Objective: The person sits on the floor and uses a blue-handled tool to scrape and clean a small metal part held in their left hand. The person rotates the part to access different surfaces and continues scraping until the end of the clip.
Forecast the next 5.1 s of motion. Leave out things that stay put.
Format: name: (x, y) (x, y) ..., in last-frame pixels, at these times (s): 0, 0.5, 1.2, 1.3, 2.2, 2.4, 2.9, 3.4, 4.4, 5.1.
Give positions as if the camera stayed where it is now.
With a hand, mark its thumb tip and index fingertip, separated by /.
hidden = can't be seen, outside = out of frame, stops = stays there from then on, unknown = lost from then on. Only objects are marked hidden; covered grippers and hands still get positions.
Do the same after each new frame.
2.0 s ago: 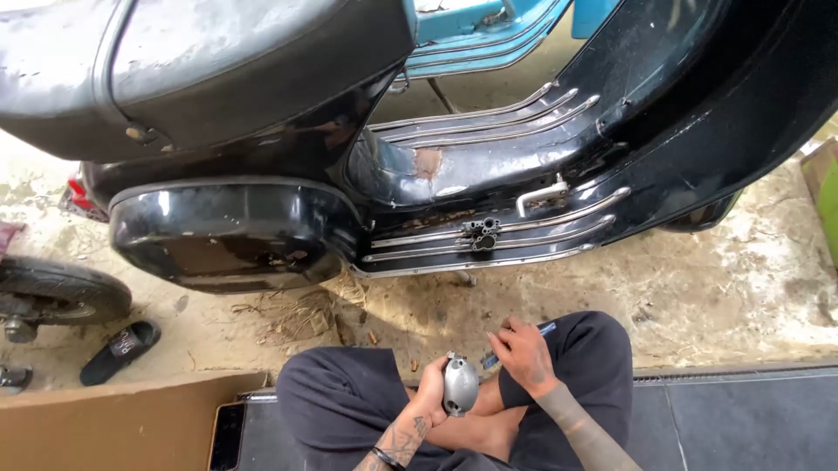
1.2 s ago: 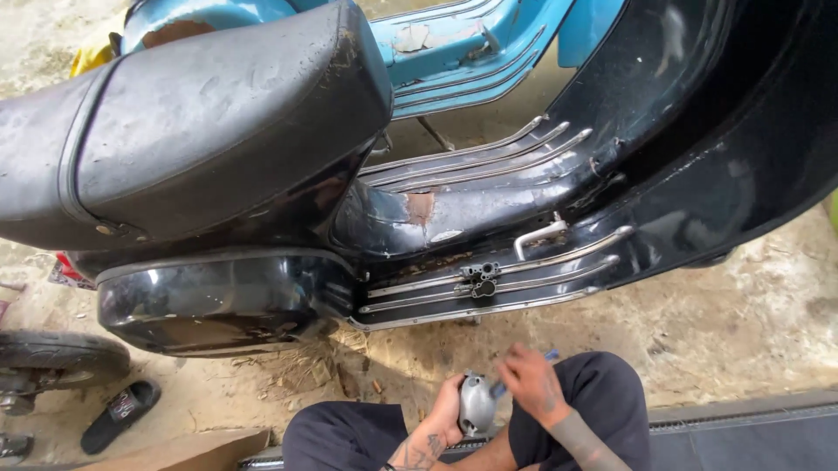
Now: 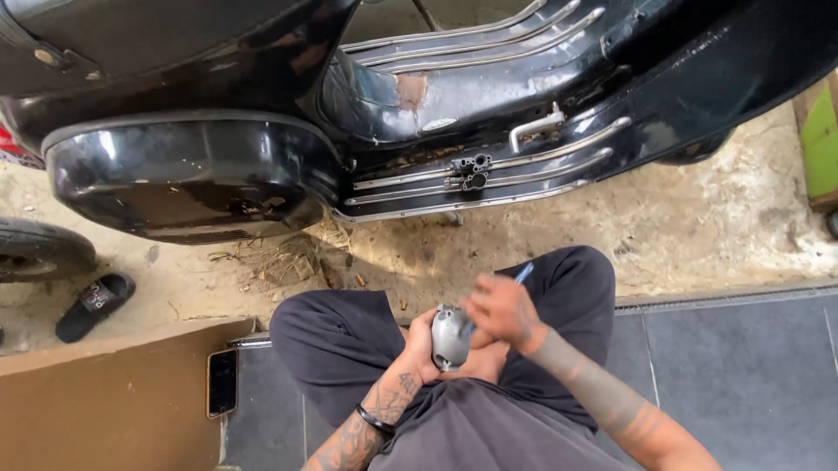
silver metal housing part: (450, 338) (448, 340) (458, 348) (459, 350) (465, 356) (475, 358) (477, 354) (470, 348) (479, 356) (477, 359)
blue-handled brush: (499, 301) (492, 303) (500, 309) (508, 300) (498, 312) (502, 305) (510, 298) (509, 296) (507, 305) (502, 318)
left hand: (440, 312)/(457, 322) (443, 314)/(462, 324) (457, 313)/(472, 329) (460, 311)/(473, 329) (457, 318)/(472, 328) (462, 319)/(483, 323) (462, 316)/(477, 335) (457, 310)/(466, 329) (468, 314)/(480, 335) (468, 317)/(484, 331)
right hand: (458, 302)/(481, 312) (451, 321)/(478, 321) (467, 317)/(486, 321) (471, 301)/(492, 311) (458, 312)/(482, 322) (466, 304)/(489, 313) (477, 292)/(490, 298) (475, 287)/(494, 300) (476, 293)/(502, 309) (468, 308)/(483, 327)

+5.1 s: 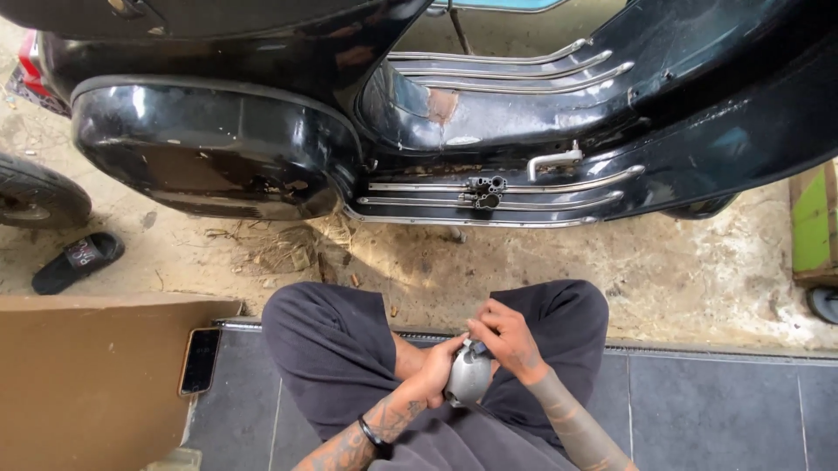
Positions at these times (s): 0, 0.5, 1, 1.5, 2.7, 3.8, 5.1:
silver metal housing part: (469, 374) (444, 351) (454, 361) (444, 355) (461, 360) (440, 362) (439, 379)
blue-handled brush: (503, 336) (484, 339) (487, 339) (486, 342) (507, 315) (484, 347) (483, 363)
left hand: (466, 331)/(479, 348) (443, 316)/(446, 330) (451, 325)/(462, 338) (436, 317)/(436, 338) (457, 327)/(479, 341) (445, 317)/(449, 337) (449, 336)/(459, 350)
right hand: (471, 321)/(482, 342) (449, 333)/(470, 345) (447, 340)/(468, 347) (444, 347)/(472, 353) (472, 311)/(494, 325) (447, 345)/(473, 356) (448, 361)/(467, 374)

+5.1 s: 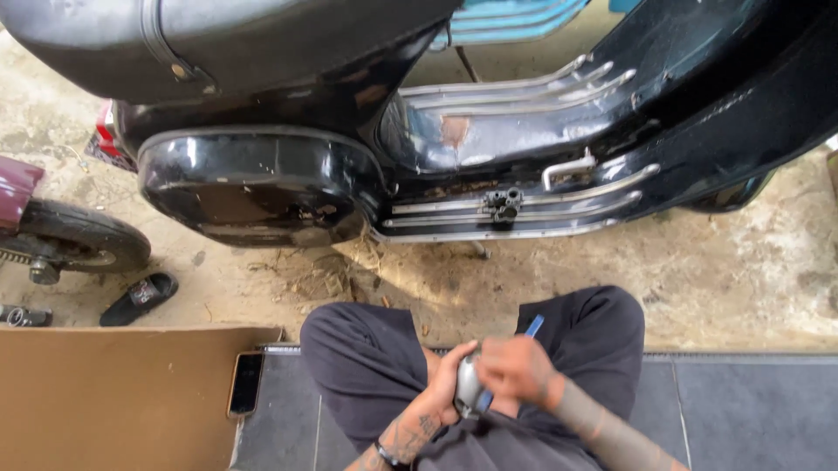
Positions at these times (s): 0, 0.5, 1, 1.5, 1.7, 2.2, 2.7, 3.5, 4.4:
silver metal housing part: (469, 385) (478, 395) (482, 387) (480, 381) (479, 379) (483, 383) (483, 379) (482, 376) (474, 352)
blue-handled brush: (509, 364) (520, 350) (517, 338) (512, 338) (511, 337) (516, 337) (521, 335) (524, 345) (531, 389)
left hand: (476, 341)/(486, 354) (475, 335)/(503, 359) (478, 328)/(509, 349) (458, 334)/(500, 347) (456, 336)/(498, 349) (464, 337)/(513, 362) (466, 347)/(508, 372) (457, 350)/(499, 359) (459, 363)/(461, 361)
right hand: (475, 363)/(494, 376) (490, 335)/(516, 360) (477, 337)/(508, 353) (482, 327)/(507, 350) (480, 323)/(508, 347) (477, 325)/(514, 345) (486, 324)/(518, 344) (481, 331)/(510, 355) (523, 380)/(514, 368)

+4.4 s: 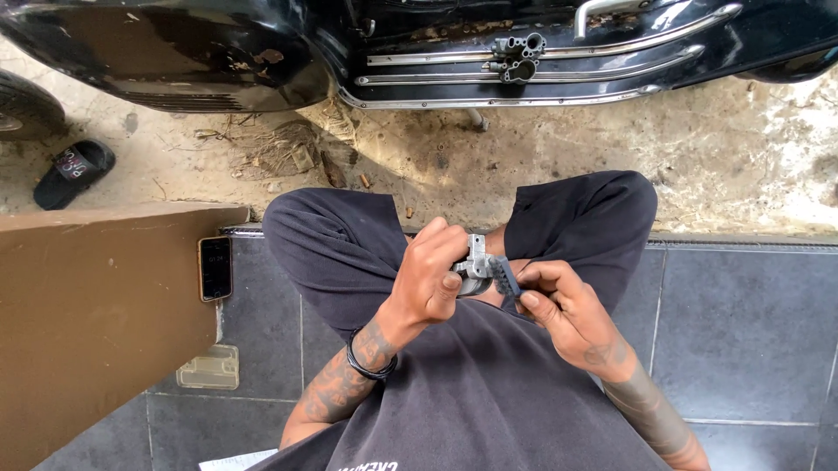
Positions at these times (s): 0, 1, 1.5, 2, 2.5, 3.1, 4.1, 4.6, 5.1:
silver metal housing part: (474, 267) (472, 269) (474, 271) (468, 280) (475, 284) (479, 285) (484, 287) (477, 303) (465, 342)
blue-handled brush: (534, 301) (531, 317) (566, 304) (591, 245) (570, 248) (567, 262) (567, 267) (555, 306) (559, 374)
left hand: (458, 286)/(456, 272) (474, 318)/(451, 267) (452, 300)/(457, 273) (410, 247)/(475, 282) (435, 232)/(504, 259) (444, 234)/(509, 256) (472, 232)/(516, 249) (469, 259)/(492, 266) (458, 310)/(476, 310)
right hand: (526, 292)/(516, 278) (522, 306)/(512, 287) (545, 292)/(532, 280) (558, 239)/(544, 229) (538, 254)/(520, 244) (538, 274)/(522, 265) (531, 276)/(518, 271) (521, 328)/(508, 324) (525, 377)/(502, 376)

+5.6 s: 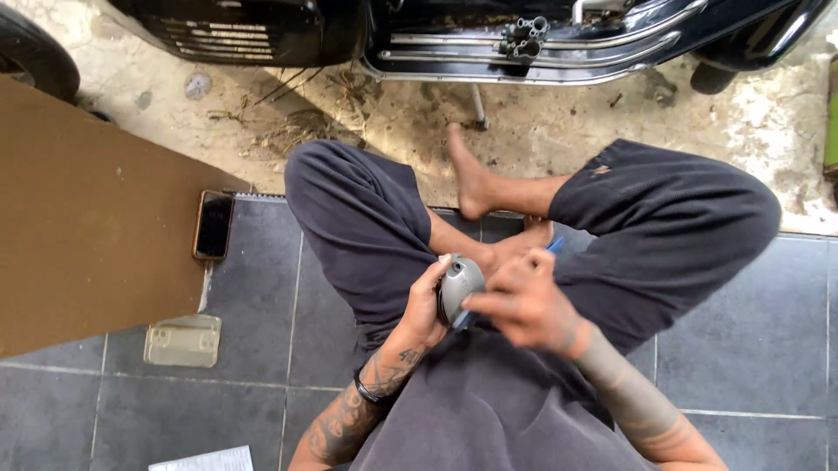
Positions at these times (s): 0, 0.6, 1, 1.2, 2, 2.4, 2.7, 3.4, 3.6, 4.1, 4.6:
silver metal housing part: (460, 289) (465, 252) (475, 197) (493, 156) (522, 58) (509, 54) (494, 43) (480, 16) (483, 20) (480, 5) (471, 6)
blue-handled brush: (508, 284) (575, 220) (544, 145) (592, 83) outside (583, 8) (568, 5) (517, 21) (519, 25) (525, 21) outside
left hand: (446, 256)/(466, 271) (461, 217)/(478, 232) (467, 165)/(486, 177) (485, 123)/(504, 139) (526, 30)/(516, 40) (513, 40)/(512, 44) (500, 32)/(510, 40) (493, 19)/(486, 17) (495, 31)/(485, 12) (497, 17)/outside (478, 5)/(485, 11)
right hand: (485, 300)/(465, 305) (522, 235)/(521, 229) (505, 169)/(510, 164) (549, 95)/(558, 91) outside/(556, 1) (549, 15)/(554, 30) (535, 11)/(541, 21) (506, 12)/(507, 19) (510, 15)/(507, 21) (510, 18)/(515, 13) outside/(514, 11)

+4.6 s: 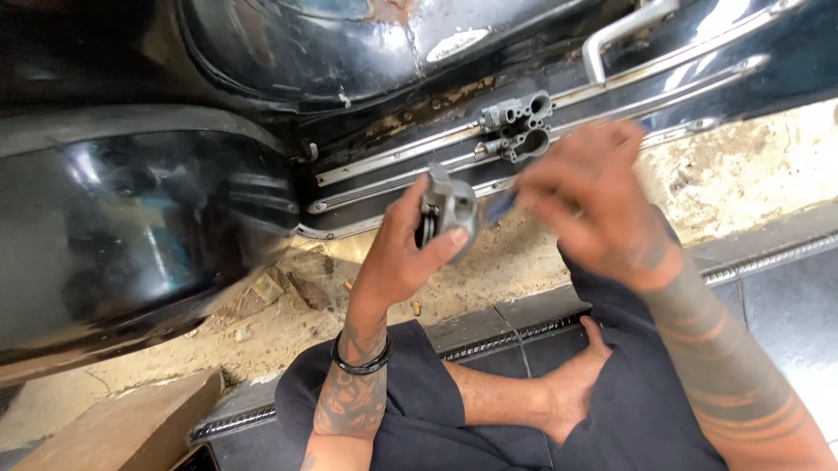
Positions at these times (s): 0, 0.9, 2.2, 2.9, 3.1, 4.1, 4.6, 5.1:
silver metal housing part: (449, 213) (457, 234) (471, 212) (460, 190) (462, 192) (462, 199) (461, 201) (463, 209)
blue-handled brush: (563, 175) (529, 186) (542, 205) (533, 207) (536, 207) (544, 210) (554, 190) (588, 154)
left hand: (466, 226)/(471, 198) (468, 250)/(474, 201) (499, 231)/(469, 207) (502, 210)/(465, 179) (505, 216)/(465, 177) (470, 210)/(461, 171) (447, 198)/(455, 177) (445, 199)/(460, 182)
right hand: (523, 191)/(523, 194) (488, 218)/(486, 207) (494, 206)/(498, 197) (505, 200)/(513, 201) (508, 201)/(513, 199) (513, 210)/(510, 209) (506, 216)/(504, 210) (541, 166)/(550, 153)

